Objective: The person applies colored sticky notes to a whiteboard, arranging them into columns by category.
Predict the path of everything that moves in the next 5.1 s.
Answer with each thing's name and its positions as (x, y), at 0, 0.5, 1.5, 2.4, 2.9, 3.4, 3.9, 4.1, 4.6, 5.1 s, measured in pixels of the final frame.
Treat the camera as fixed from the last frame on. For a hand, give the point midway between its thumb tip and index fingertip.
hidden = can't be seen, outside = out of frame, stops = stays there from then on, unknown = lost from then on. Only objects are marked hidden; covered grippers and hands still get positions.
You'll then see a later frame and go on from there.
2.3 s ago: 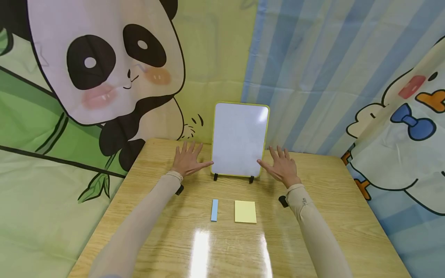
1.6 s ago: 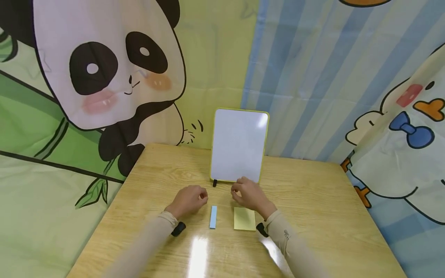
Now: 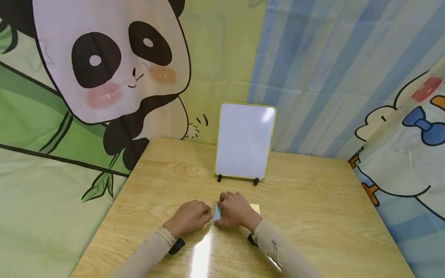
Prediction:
narrow blue sticky note: (218, 212) (218, 213) (218, 207) (219, 205) (219, 200) (222, 184) (229, 172) (231, 158) (233, 133) (231, 133)
left hand: (207, 219) (214, 225) (218, 229) (219, 230) (219, 231) (220, 231) (218, 177) (222, 160) (228, 136) (229, 133)
right hand: (216, 217) (218, 211) (217, 209) (218, 207) (218, 200) (221, 187) (228, 172) (230, 159) (231, 132) (231, 131)

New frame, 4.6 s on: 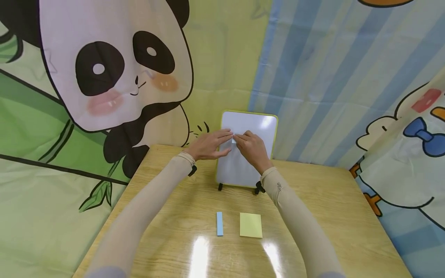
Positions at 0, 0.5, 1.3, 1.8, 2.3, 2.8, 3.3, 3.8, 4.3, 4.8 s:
right hand: (233, 139) (232, 138) (233, 140) (232, 144) (234, 147) (232, 149) (234, 146) (234, 141) (237, 143) (234, 142)

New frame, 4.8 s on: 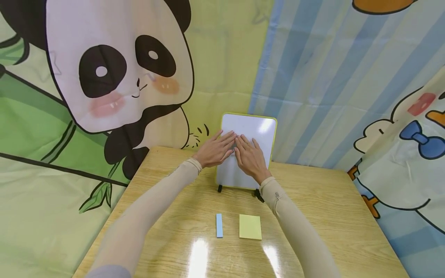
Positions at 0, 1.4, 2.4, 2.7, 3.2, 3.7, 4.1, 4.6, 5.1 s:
right hand: (233, 144) (237, 144) (215, 231) (214, 234) (213, 234) (214, 227) stops

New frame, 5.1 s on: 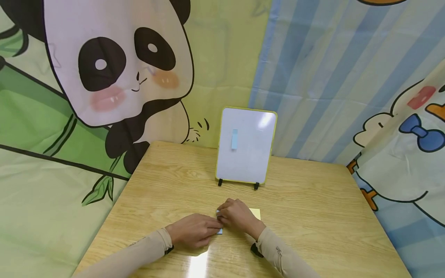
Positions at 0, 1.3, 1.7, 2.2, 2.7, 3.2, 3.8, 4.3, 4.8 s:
narrow blue sticky note: (218, 214) (220, 213) (221, 211) (222, 203) (226, 200) (229, 182) (234, 164) stops
left hand: (216, 235) (216, 240) (216, 240) (215, 240) (216, 239) (221, 188) (229, 169) stops
right hand: (216, 218) (217, 216) (218, 212) (219, 204) (222, 202) (226, 181) (232, 163) stops

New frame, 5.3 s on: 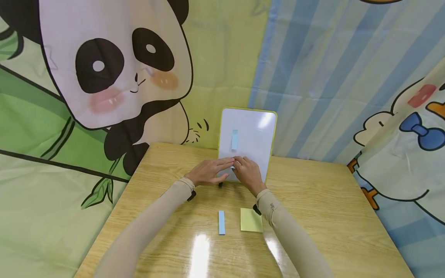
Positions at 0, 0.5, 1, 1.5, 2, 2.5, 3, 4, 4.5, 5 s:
right hand: (230, 165) (228, 168) (227, 173) (229, 171) (230, 167) (232, 167) (231, 168) (238, 168) (228, 167) (238, 170)

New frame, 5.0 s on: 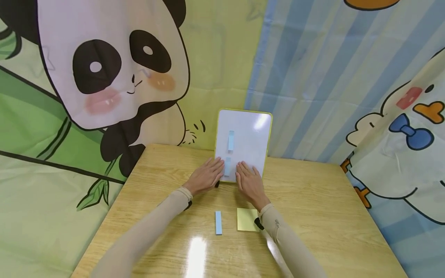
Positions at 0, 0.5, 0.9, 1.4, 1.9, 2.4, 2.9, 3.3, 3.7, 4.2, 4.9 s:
square yellow sticky note: (248, 220) (248, 220) (248, 220) (248, 220) (248, 220) (246, 219) (247, 217) (247, 211) (246, 211) (247, 211) (248, 207)
left hand: (221, 171) (223, 175) (225, 206) (238, 228) (238, 227) (239, 223) (243, 217) (254, 236) (251, 242) stops
right hand: (235, 170) (235, 176) (237, 202) (246, 226) (245, 226) (245, 222) (247, 220) (248, 219) (248, 218) (249, 214) (249, 206)

